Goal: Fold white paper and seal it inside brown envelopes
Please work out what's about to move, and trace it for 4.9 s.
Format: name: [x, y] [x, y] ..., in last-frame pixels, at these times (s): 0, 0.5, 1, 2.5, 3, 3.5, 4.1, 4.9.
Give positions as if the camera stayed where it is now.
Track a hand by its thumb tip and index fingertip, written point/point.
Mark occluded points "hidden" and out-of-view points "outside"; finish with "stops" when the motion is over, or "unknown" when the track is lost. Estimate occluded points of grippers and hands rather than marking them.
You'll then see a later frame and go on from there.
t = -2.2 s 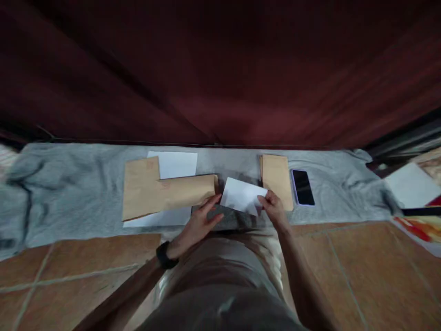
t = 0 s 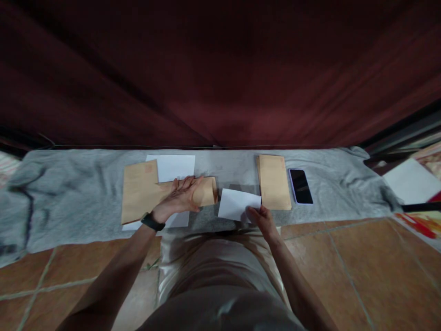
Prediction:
folded white paper: [239, 205] [234, 188] [228, 195] hidden hidden hidden hidden hidden
brown envelope: [186, 193] [184, 194] [184, 195] [194, 197] [198, 193] [201, 190] [223, 169] [215, 176]
left hand: [198, 208]/[201, 177] [198, 207]/[200, 176] [199, 208]/[202, 178] [204, 209]/[211, 182] [206, 206]/[215, 181] [207, 204]/[218, 180] [216, 192]/[208, 172] [212, 200]/[201, 183]
right hand: [248, 208]/[247, 209] [244, 191]/[242, 190] [236, 196]/[237, 198] [222, 195]/[220, 194] [225, 194]/[225, 196] [227, 192]/[231, 190] [232, 188]/[233, 191] unknown

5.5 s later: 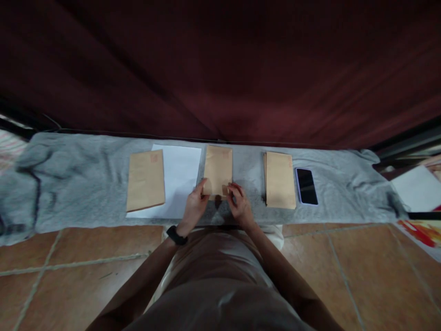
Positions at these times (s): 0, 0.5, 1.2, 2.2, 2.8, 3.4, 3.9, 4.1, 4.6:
brown envelope: [218, 171] [220, 172] [220, 173] [222, 171] [224, 171] [227, 170] [228, 165] [226, 165] [224, 167]
left hand: [208, 196]/[207, 180] [210, 198]/[210, 183] [219, 166]/[221, 155] [216, 149]/[213, 148] [222, 149]/[218, 150] [227, 148]/[222, 148] [224, 141]/[220, 142] [218, 145]/[215, 145] [216, 149]/[212, 148]
right hand: [230, 196]/[225, 188] [232, 197]/[227, 189] [233, 196]/[228, 188] [226, 199]/[229, 185] [227, 198]/[230, 184] [227, 198]/[231, 183] [228, 198]/[239, 181] stops

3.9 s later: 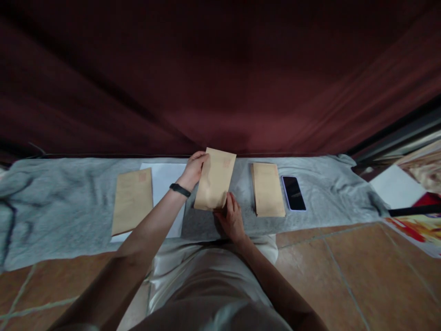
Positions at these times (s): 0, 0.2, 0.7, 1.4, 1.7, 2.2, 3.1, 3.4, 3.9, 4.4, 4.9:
left hand: [211, 157]/[208, 158] [205, 161]/[202, 161] [203, 165]/[200, 164] [205, 207]/[209, 195] [203, 209]/[209, 199] [201, 211]/[210, 204] [221, 173]/[225, 163] [221, 175]/[226, 166] [221, 190]/[226, 180] [217, 211]/[223, 199] [202, 215]/[210, 208]
right hand: [219, 212]/[228, 194] [218, 213]/[227, 194] [219, 212]/[226, 194] [220, 209]/[220, 197] [220, 209]/[218, 198] [221, 209]/[217, 198] [219, 210]/[213, 203] [219, 210]/[213, 203] [220, 211]/[214, 205] [222, 213]/[215, 211] [222, 213]/[217, 210]

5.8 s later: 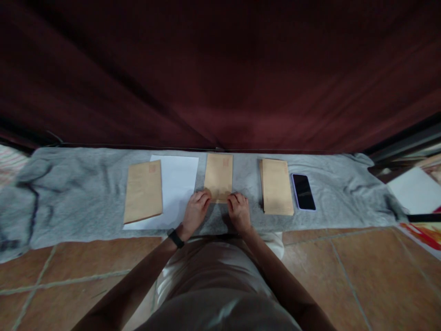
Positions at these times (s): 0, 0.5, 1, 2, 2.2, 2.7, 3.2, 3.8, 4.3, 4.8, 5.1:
brown envelope: [218, 177] [219, 178] [219, 178] [219, 178] [219, 178] [219, 178] [219, 178] [219, 178] [217, 178] [233, 169] [229, 179]
left hand: [210, 200]/[212, 200] [208, 213]/[214, 200] [210, 216]/[209, 200] [219, 188]/[215, 174] [225, 180]/[221, 167] [231, 170]/[231, 161] [234, 189]/[234, 178] [216, 207]/[215, 192] [209, 199]/[205, 187] [231, 201]/[231, 200] [221, 199]/[218, 192]
right hand: [228, 201]/[225, 200] [211, 218]/[212, 201] [218, 219]/[222, 201] [224, 218]/[225, 202] [224, 218]/[225, 202] [224, 217]/[225, 201] [224, 217]/[225, 202] [224, 218]/[225, 202] [224, 217]/[226, 201] [225, 206]/[222, 201] [227, 200]/[221, 206]

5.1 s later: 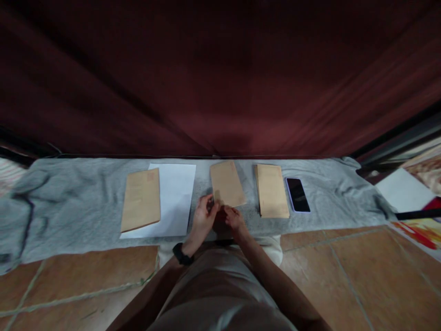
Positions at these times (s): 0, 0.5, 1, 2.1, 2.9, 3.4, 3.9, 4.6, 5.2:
left hand: [219, 204]/[216, 197] [216, 207]/[211, 211] [213, 193]/[215, 188] [232, 193]/[235, 183] [228, 221]/[235, 207] [223, 232]/[227, 214] [217, 233]/[219, 214] [217, 233]/[218, 213] [227, 232]/[227, 212]
right hand: [225, 205]/[219, 211] [221, 214]/[214, 217] [232, 225]/[223, 216] [231, 226]/[224, 215] [234, 226]/[225, 219] [228, 225]/[224, 211] [234, 224]/[231, 211] [229, 225]/[224, 212] [234, 225]/[229, 212]

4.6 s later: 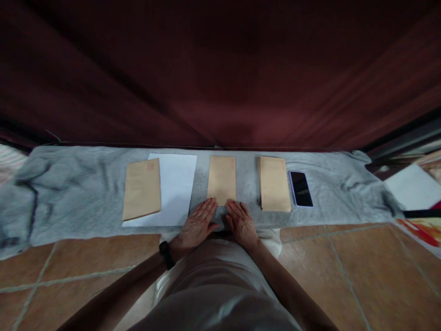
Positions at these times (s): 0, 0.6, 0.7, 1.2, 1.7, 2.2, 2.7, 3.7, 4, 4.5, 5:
left hand: [217, 224]/[218, 205] [226, 224]/[227, 204] [227, 225]/[228, 204] [224, 227]/[223, 203] [222, 228]/[222, 204] [218, 226]/[215, 202] [216, 220]/[215, 201] [226, 200]/[225, 201] [232, 208]/[234, 214] [229, 221]/[233, 204] [227, 222]/[229, 204]
right hand: [228, 218]/[224, 205] [233, 218]/[229, 205] [233, 218]/[229, 205] [224, 215]/[222, 202] [231, 215]/[228, 202] [236, 214]/[233, 202] [238, 199]/[234, 197] [232, 203]/[230, 194] [238, 201]/[235, 193] [242, 202]/[239, 195] [228, 217]/[226, 203]

